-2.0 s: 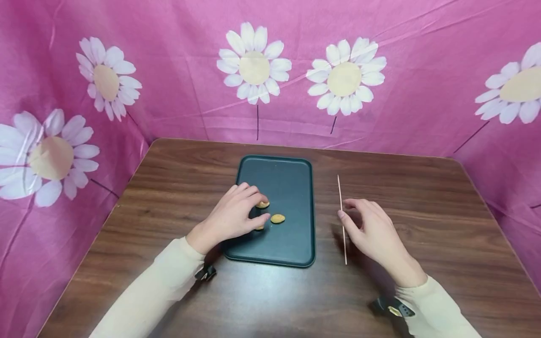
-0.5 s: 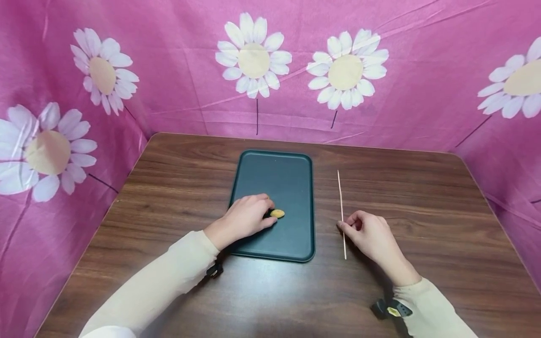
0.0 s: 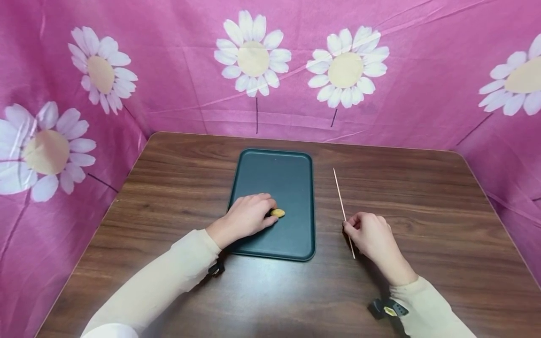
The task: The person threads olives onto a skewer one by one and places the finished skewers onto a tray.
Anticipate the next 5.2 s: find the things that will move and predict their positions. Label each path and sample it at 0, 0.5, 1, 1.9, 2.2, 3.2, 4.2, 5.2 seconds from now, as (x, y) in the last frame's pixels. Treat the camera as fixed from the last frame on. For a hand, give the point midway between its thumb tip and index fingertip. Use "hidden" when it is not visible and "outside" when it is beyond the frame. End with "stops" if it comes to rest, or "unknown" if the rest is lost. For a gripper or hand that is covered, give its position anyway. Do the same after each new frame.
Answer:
thin wooden skewer: (343, 212) (339, 212) (349, 210) (355, 198) (351, 200) (340, 207) (329, 209) (329, 208)
yellow-green olive: (277, 213) (276, 212) (274, 209) (268, 203) (268, 198) stops
left hand: (280, 218) (280, 217) (279, 214) (273, 208) (272, 205) stops
right hand: (355, 229) (357, 231) (367, 230) (377, 211) (380, 214) (373, 218) (362, 216) (362, 217)

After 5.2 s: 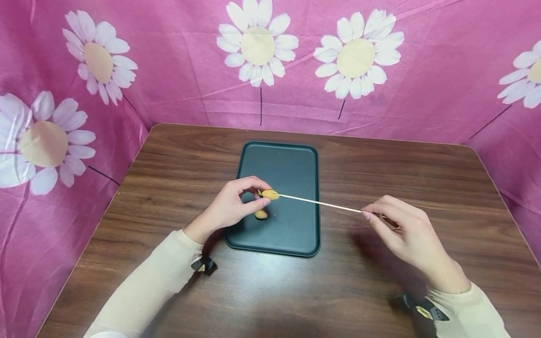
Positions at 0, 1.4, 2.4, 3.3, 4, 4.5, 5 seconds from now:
thin wooden skewer: (336, 207) (336, 205) (337, 205) (335, 206) (330, 206) (328, 205) (325, 205)
right hand: (372, 216) (374, 215) (376, 213) (372, 212) (366, 213) (362, 212) (360, 212)

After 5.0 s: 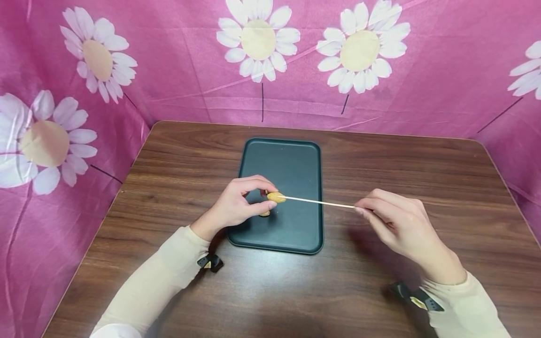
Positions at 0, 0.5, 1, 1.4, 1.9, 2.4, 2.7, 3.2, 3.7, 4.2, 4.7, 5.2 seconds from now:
thin wooden skewer: (328, 204) (325, 203) (323, 203) (321, 202) (319, 201) (316, 201) (315, 201) (312, 201) (308, 201) (307, 201) (304, 201) (301, 199)

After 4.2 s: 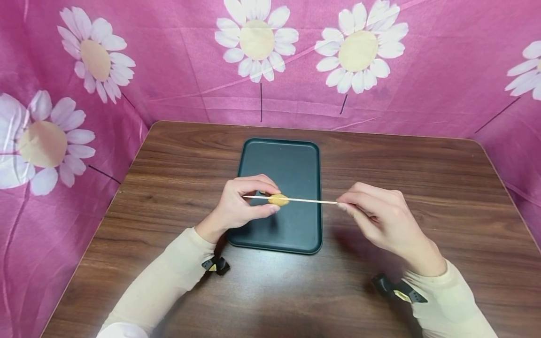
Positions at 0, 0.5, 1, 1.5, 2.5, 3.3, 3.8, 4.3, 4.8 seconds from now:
thin wooden skewer: (305, 201) (303, 201) (300, 199) (299, 199) (297, 197) (294, 196) (289, 196) (290, 197) (294, 199)
yellow-green olive: (279, 200) (281, 200) (281, 199) (284, 199) (290, 197) (294, 198) (294, 198) (297, 199) (300, 201)
left hand: (284, 203) (285, 204) (286, 203) (289, 202) (296, 201) (300, 201) (300, 202) (304, 203) (306, 204)
right hand: (345, 207) (342, 207) (339, 206) (338, 204) (336, 202) (333, 200) (328, 202) (329, 203) (333, 206)

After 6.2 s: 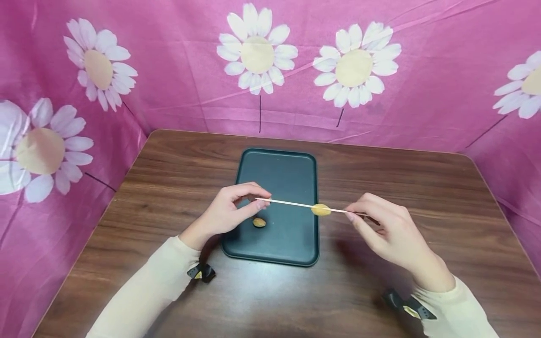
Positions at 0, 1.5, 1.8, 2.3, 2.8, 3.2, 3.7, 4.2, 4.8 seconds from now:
thin wooden skewer: (316, 207) (332, 224) (331, 225) (327, 225) (327, 225) (327, 224) (327, 222) (325, 222) (324, 218)
yellow-green olive: (321, 210) (335, 227) (333, 227) (329, 227) (328, 227) (329, 226) (330, 224) (328, 224) (327, 221)
yellow-green olive: (259, 223) (259, 223) (259, 223) (258, 222) (256, 218) (255, 210) (256, 207) stops
left hand: (272, 203) (258, 222) (259, 223) (263, 225) (260, 223) (260, 215) (260, 212) (257, 208) (259, 206)
right hand: (354, 217) (367, 236) (365, 236) (361, 236) (360, 236) (362, 235) stops

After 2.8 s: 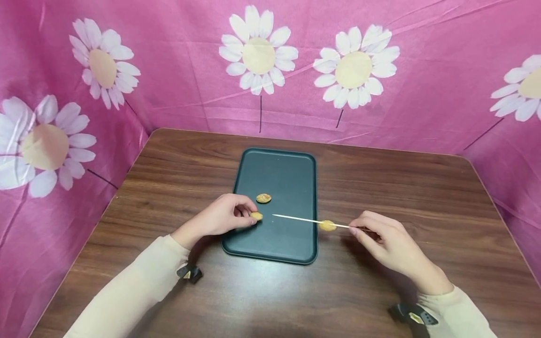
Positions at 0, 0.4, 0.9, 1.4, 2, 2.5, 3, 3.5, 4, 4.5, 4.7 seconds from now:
yellow-green olive: (256, 216) (255, 209) (256, 205) (252, 204) (255, 202) (258, 204) (258, 205) (259, 207) (261, 210) stops
left hand: (260, 222) (259, 214) (259, 210) (257, 206) (259, 204) (262, 207) (263, 208) (263, 212) (266, 214) stops

